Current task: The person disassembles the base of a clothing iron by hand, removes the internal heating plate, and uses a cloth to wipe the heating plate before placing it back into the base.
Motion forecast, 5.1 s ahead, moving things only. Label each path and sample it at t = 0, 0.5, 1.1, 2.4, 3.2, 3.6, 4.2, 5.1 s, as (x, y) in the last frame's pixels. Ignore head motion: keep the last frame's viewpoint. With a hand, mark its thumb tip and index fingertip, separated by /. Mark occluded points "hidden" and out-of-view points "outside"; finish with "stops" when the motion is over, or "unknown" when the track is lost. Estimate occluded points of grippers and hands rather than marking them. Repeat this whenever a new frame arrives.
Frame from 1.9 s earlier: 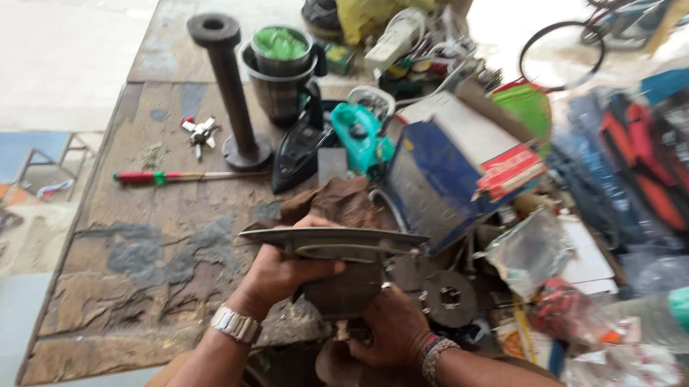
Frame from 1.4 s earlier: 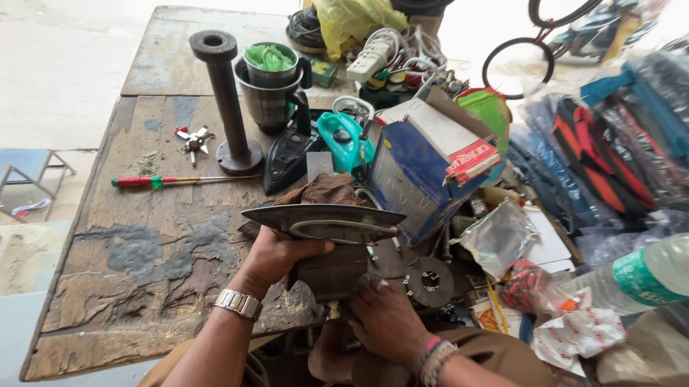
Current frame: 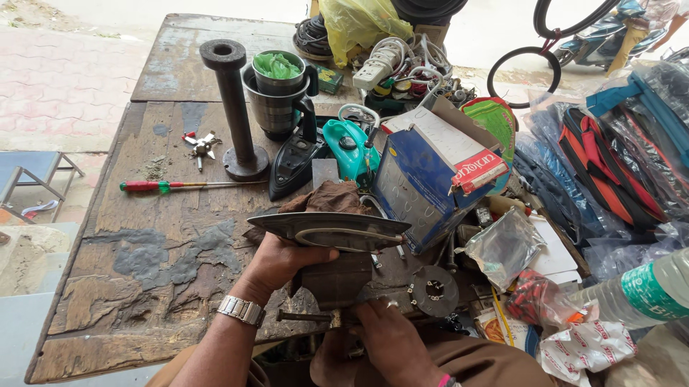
right hand: (354, 334)/(355, 312) (301, 357)/(308, 311) (294, 340)/(294, 320) (254, 334)/(254, 332) (280, 328)/(287, 320) (278, 340)/(268, 312) (353, 336)/(356, 311) (340, 341)/(345, 326)

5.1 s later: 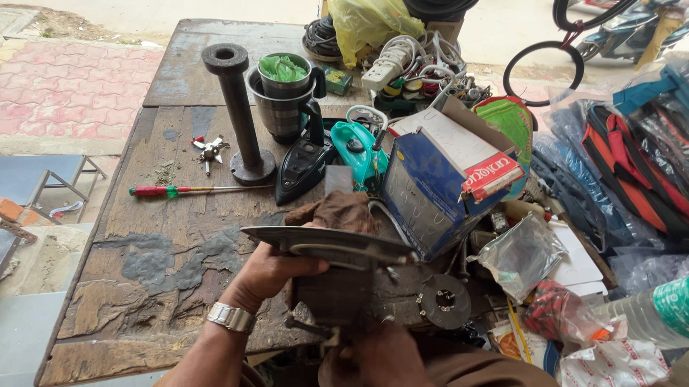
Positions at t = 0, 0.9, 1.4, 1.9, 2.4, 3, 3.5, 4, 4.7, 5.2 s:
metal iron soleplate with heating element: (328, 246) (329, 248) (327, 250) (330, 247) (337, 248) (324, 251) (320, 255) (345, 235) stops
bench vise with sliding handle: (335, 295) (332, 300) (334, 301) (334, 300) (332, 300) (314, 298) (311, 298) (346, 285) (359, 281) (355, 279)
brown cloth rag: (339, 212) (341, 219) (339, 220) (342, 219) (350, 220) (347, 229) (341, 233) (333, 203) stops
left hand: (326, 264)/(329, 245) (318, 267)/(321, 242) (316, 265)/(319, 247) (318, 268)/(321, 243) (323, 267)/(329, 241) (312, 269)/(318, 244) (306, 264)/(307, 241) (332, 254)/(336, 237) (334, 260)/(337, 233) (327, 255)/(332, 234)
right hand: (347, 353)/(353, 336) (325, 353)/(327, 358) (339, 371)/(335, 361) (361, 366)/(365, 361) (368, 371)/(366, 360) (277, 351)/(289, 339) (294, 339)/(301, 332) (370, 312)/(369, 308) (287, 356)/(294, 353) (354, 331)/(359, 322)

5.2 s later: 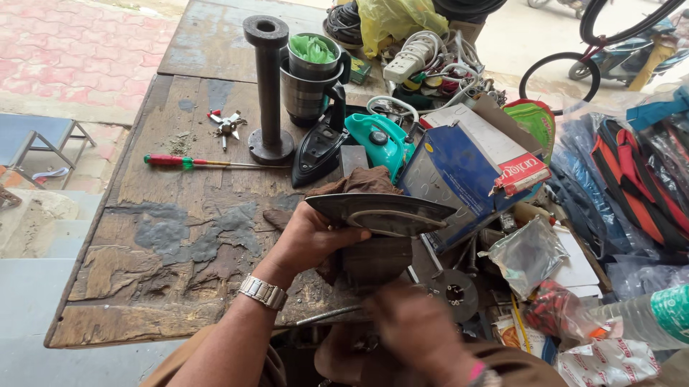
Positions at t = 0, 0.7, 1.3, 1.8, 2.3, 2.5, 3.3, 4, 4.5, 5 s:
metal iron soleplate with heating element: (381, 214) (383, 214) (383, 214) (383, 214) (387, 215) (399, 218) (401, 215) (409, 195) (408, 193) (401, 208)
bench vise with sliding handle: (376, 262) (378, 261) (387, 256) (382, 258) (376, 264) (378, 263) (393, 257) stops
left hand: (365, 234)/(371, 214) (369, 236)/(374, 215) (371, 236)/(375, 215) (370, 236)/(374, 210) (369, 240)/(374, 218) (377, 235)/(378, 215) (379, 177)/(367, 151) (377, 162)/(395, 178) (375, 158)/(397, 176) (371, 169)/(376, 161)
right hand: (376, 311)/(379, 303) (438, 283)/(432, 281) (385, 287)/(395, 276) (386, 296)/(369, 288) (308, 313)/(311, 315) (336, 335)/(331, 314) (448, 220)/(428, 207) (458, 189)/(435, 193) (457, 189)/(435, 193) (444, 215)/(424, 207)

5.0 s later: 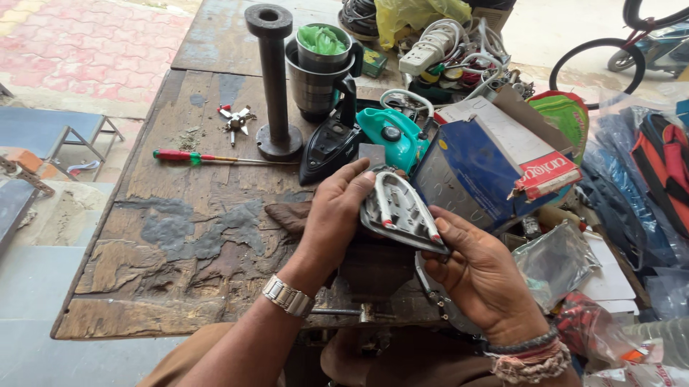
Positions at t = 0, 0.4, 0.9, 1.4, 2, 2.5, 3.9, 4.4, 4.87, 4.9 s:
metal iron soleplate with heating element: (401, 212) (403, 211) (399, 207) (406, 200) (414, 211) (418, 221) (431, 221) (410, 202) (375, 219) (373, 220)
left hand: (367, 170)/(375, 160) (370, 174)/(367, 158) (378, 180)/(395, 183) (395, 225)/(384, 152) (391, 255)/(393, 160) (394, 259)/(404, 175) (401, 222)/(387, 163) (375, 212)/(372, 169) (331, 234)/(332, 216) (330, 234)/(330, 217)
right hand: (447, 221)/(427, 212) (450, 220)/(427, 210) (428, 253)/(417, 230) (434, 247)/(428, 225) (441, 227)/(435, 224) (458, 197)/(432, 196) (459, 215)/(431, 190) (461, 228)/(469, 184) (420, 231)/(417, 194) (419, 232)/(415, 195)

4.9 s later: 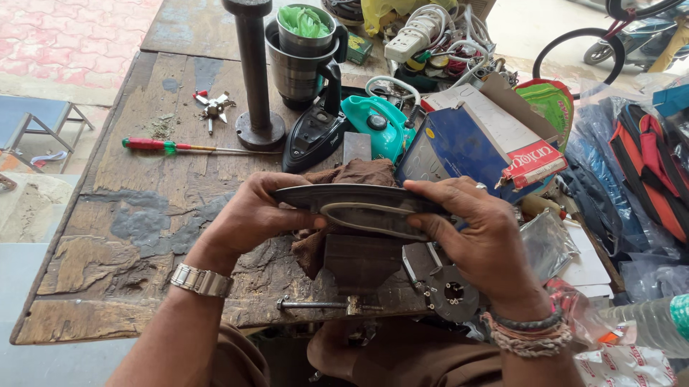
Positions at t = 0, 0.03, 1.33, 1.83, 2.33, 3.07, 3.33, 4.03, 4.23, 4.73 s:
left hand: (321, 225)/(322, 207) (320, 226)/(320, 208) (331, 229)/(336, 208) (332, 231)/(340, 210) (331, 233)/(339, 210) (330, 236)/(340, 212) (327, 234)/(337, 209) (331, 230)/(337, 207) stops
right hand: (413, 221)/(410, 183) (411, 222)/(408, 184) (405, 226)/(397, 193) (401, 226)/(396, 191) (277, 316)/(272, 288) (266, 298)/(275, 297) (278, 309)/(282, 299) (347, 287)/(373, 283) (394, 287)/(415, 283) (391, 291)/(394, 287)

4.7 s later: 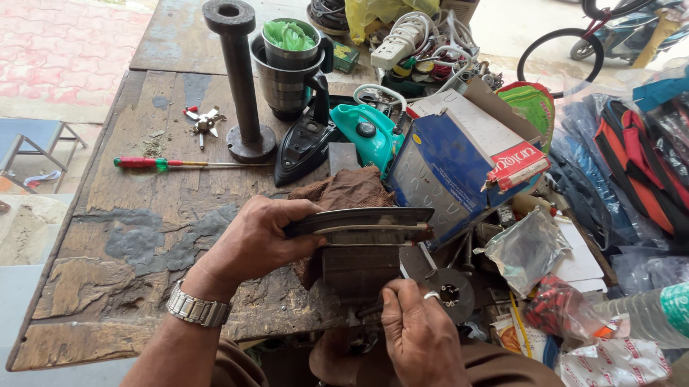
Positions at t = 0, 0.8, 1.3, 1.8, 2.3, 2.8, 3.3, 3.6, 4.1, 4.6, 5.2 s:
right hand: (385, 297)/(388, 293) (418, 309)/(419, 304) (377, 328)/(388, 306) (303, 338)/(299, 316) (250, 356)/(274, 336) (397, 289)/(406, 311) (417, 306)/(416, 299) (428, 323)/(437, 328) (420, 320)/(418, 312) (419, 316)/(415, 312) (399, 311)/(399, 309)

